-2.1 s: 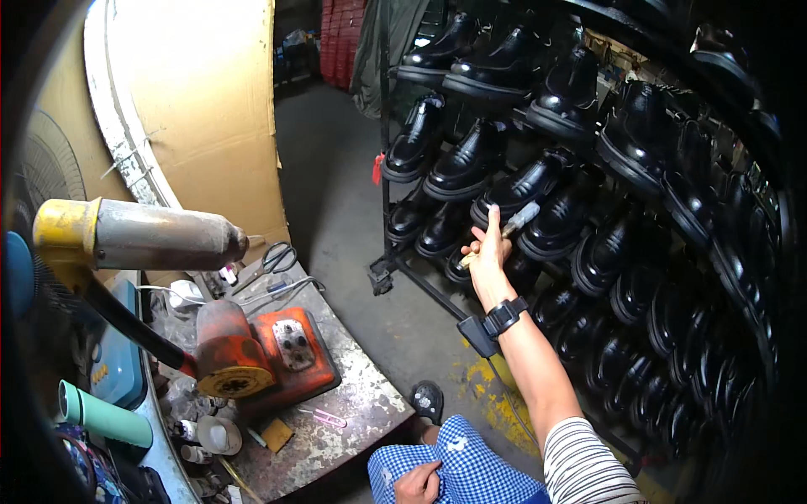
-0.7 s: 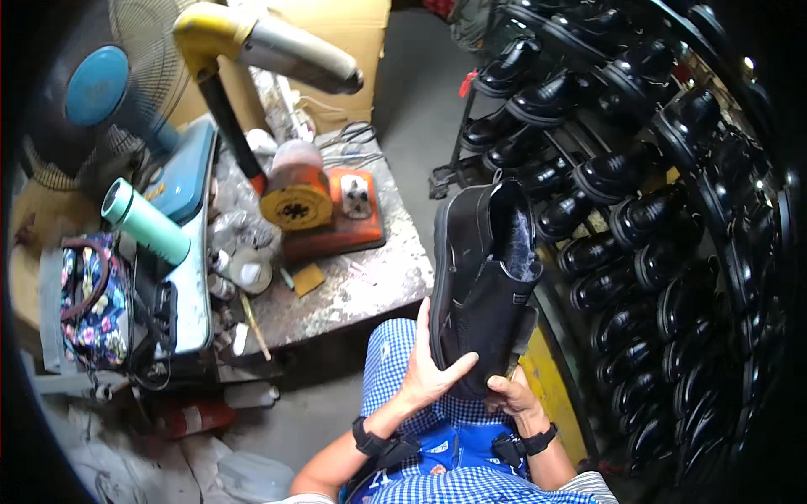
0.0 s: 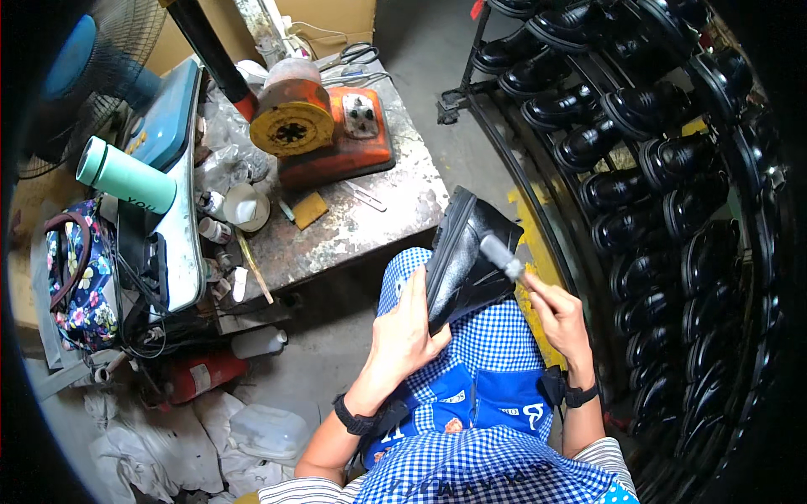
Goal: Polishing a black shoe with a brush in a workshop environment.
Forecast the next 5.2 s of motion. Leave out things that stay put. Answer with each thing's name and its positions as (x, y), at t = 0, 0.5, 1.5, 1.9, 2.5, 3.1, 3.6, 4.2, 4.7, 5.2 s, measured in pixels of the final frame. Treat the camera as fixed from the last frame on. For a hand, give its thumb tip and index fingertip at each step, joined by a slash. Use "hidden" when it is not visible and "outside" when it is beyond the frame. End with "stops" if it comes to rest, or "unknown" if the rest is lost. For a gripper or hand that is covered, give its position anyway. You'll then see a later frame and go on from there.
small brush with wooden handle and grey head: (512, 266) (500, 275) (519, 276) (534, 268) (467, 324) (494, 290) (494, 297) (482, 318) stops
black leather shoe: (469, 261) (471, 266) (479, 267) (481, 267) stops
left hand: (444, 327)/(419, 267) (443, 331)/(425, 267) (442, 326)/(435, 264) stops
right hand: (533, 299)/(529, 277) (522, 300)/(519, 281) (540, 302)/(535, 284) (553, 299)/(549, 283) (502, 333)/(495, 316) (508, 321)/(505, 303) (518, 322)/(512, 303) (517, 331)/(512, 314) (515, 334)/(506, 319) (509, 339)/(503, 320)

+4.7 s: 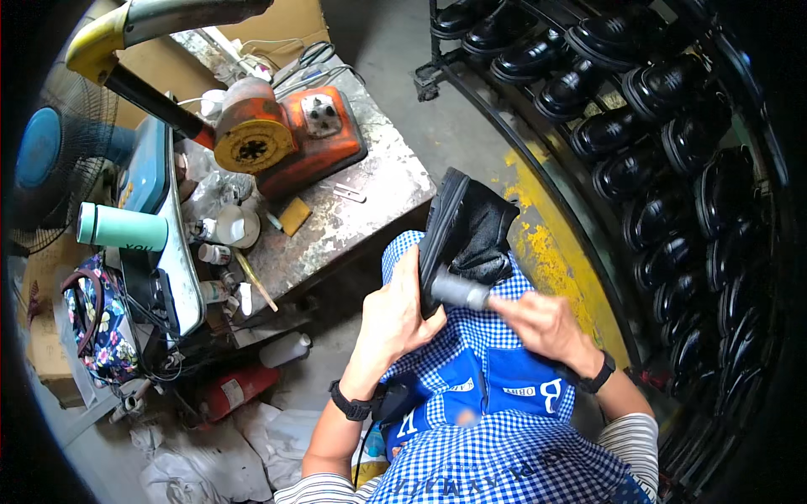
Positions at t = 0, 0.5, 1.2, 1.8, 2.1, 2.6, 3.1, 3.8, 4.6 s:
small brush with wooden handle and grey head: (474, 297) (469, 295) (467, 296) (508, 241) (516, 237) (532, 217) (515, 238) (519, 239) (497, 258)
right hand: (514, 307)/(499, 292) (507, 313)/(495, 294) (511, 303)/(501, 286) (530, 274)/(523, 255) (533, 269)/(525, 252) (552, 248)/(547, 229) (542, 256)/(529, 240) (541, 260)/(532, 245) (529, 282)/(518, 262)

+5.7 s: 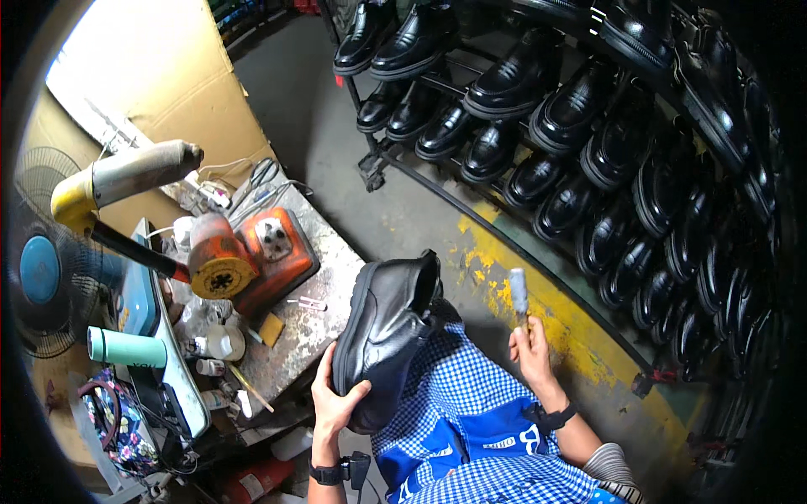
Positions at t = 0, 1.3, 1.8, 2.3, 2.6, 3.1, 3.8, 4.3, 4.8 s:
small brush with wooden handle and grey head: (520, 305) (444, 47) (474, 102) (530, 113) (506, 205) (474, 301) (499, 292) (523, 284) (497, 305)
black leather shoe: (385, 338) (404, 55) (436, 55) stops
black leather shoe: (514, 78) (514, 78) (514, 78) (505, 88) (456, 167) (394, 255) (427, 254) (464, 245) (421, 235)
left hand: (367, 384)/(334, 344) (392, 357)/(393, 349) (391, 352)/(396, 345) (392, 352)/(396, 346) (391, 351)/(395, 344) (398, 326)/(370, 314) (449, 407)/(438, 411) (419, 388)/(418, 393) (395, 375)/(396, 383)
right hand: (515, 329)/(515, 325) (422, 55)/(432, 70) (446, 115)/(449, 132) (493, 109)/(493, 125) (472, 240)/(473, 251) (433, 349)/(439, 339) (458, 333)/(461, 329) (508, 319)/(476, 326) (465, 321)/(486, 302)

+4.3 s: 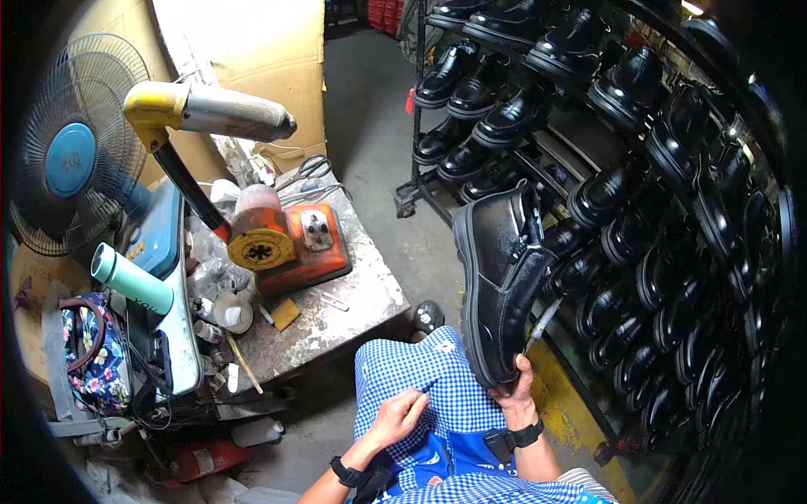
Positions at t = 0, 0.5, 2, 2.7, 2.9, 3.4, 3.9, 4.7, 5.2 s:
small brush with wooden handle and grey head: (540, 328) (513, 341) (602, 257) (490, 356) (535, 324) (509, 292) (509, 303) (595, 279) (497, 326)
black leather shoe: (502, 283) (469, 266) (553, 147) stops
black leather shoe: (608, 192) (608, 192) (597, 213) (445, 311) (426, 333) (449, 353) (450, 353) (436, 351) (415, 352)
left hand: (426, 401)/(422, 406) (400, 387)/(398, 395) (397, 384)/(392, 395) (448, 387)/(401, 342) (418, 399)/(373, 359) (422, 419)/(395, 378) (421, 420)/(397, 380) (412, 418)/(382, 375) (374, 383)/(399, 382)
right hand: (522, 354)/(491, 356) (484, 349)/(504, 337) (581, 251)/(563, 264) (470, 395)/(454, 396) (509, 348)/(499, 360) (485, 329)/(495, 335) (498, 336)/(504, 345) (560, 295)/(558, 288) (509, 348)/(498, 339)

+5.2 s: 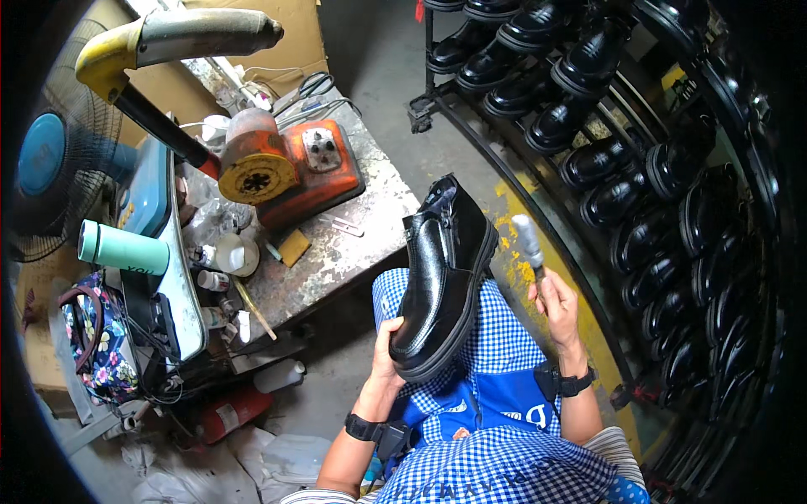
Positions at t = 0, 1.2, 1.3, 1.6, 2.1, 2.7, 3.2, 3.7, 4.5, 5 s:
small brush with wooden handle and grey head: (532, 252) (500, 260) (496, 264) (447, 310) (445, 320) (463, 345) (454, 283) (471, 325) (581, 301) (671, 142)
black leather shoe: (441, 283) (447, 295) (448, 297) (427, 312) (433, 324) (424, 327) (434, 325) (429, 328) (522, 248) (643, 123)
left hand: (395, 320)/(423, 317) (415, 342)/(428, 326) (417, 344)/(429, 327) (392, 340)/(376, 313) (395, 286)/(411, 298) (388, 287)/(403, 300) (390, 280)/(409, 293) (383, 295)/(404, 306) (495, 300)/(503, 249) (483, 318)/(492, 310)
right hand: (546, 279)/(533, 267) (528, 287)/(523, 269) (522, 289)/(517, 271) (482, 325)/(475, 308) (478, 334)/(472, 315) (494, 346)/(485, 330) (484, 311)/(477, 291) (507, 327)/(499, 314) (544, 328)/(550, 286) (644, 143)/(653, 142)

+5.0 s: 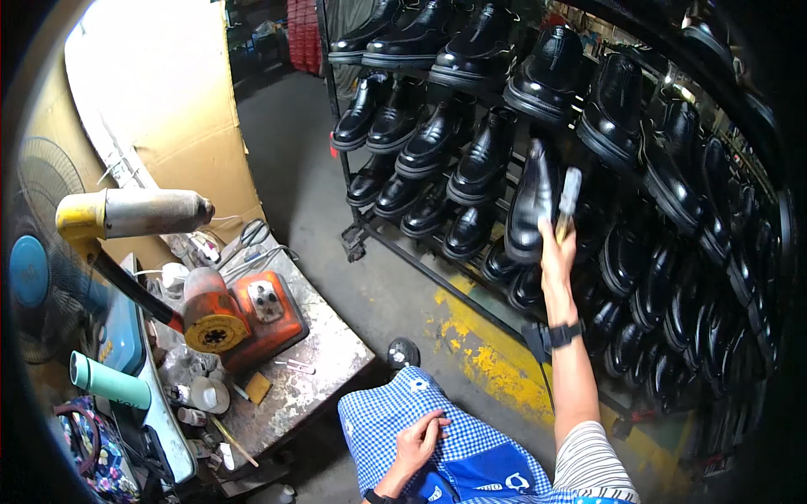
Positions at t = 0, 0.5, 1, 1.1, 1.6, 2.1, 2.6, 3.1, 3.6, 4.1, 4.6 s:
small brush with wooden handle and grey head: (567, 204) (587, 266) (599, 267) (595, 289) (549, 367) (466, 425) (551, 377) (551, 374) (551, 371) (550, 368) (459, 310)
black leather shoe: (535, 202) (528, 183) stops
black leather shoe: (585, 233) (585, 233) (590, 227) (587, 242) (475, 337) (369, 390) (467, 338) (593, 294) (526, 328) (457, 374) (351, 319)
left hand: (434, 420)/(441, 412) (428, 420)/(434, 412) (426, 421)/(433, 415) (423, 423)/(431, 417) (414, 417)/(397, 392) (357, 418)/(362, 408) (429, 430)/(400, 390) (446, 424)/(454, 418) (443, 425)/(452, 420) (377, 390)/(374, 369) (380, 420)/(371, 403)
right hand: (540, 220)/(552, 211) (561, 261)/(551, 269) (584, 255)/(569, 259) (580, 288)/(561, 292) (513, 409)/(509, 396) (456, 442)/(472, 399) (509, 406)/(507, 380) (581, 367)/(555, 371) (542, 388)/(537, 372) (527, 406)/(514, 373) (430, 352)/(431, 316)

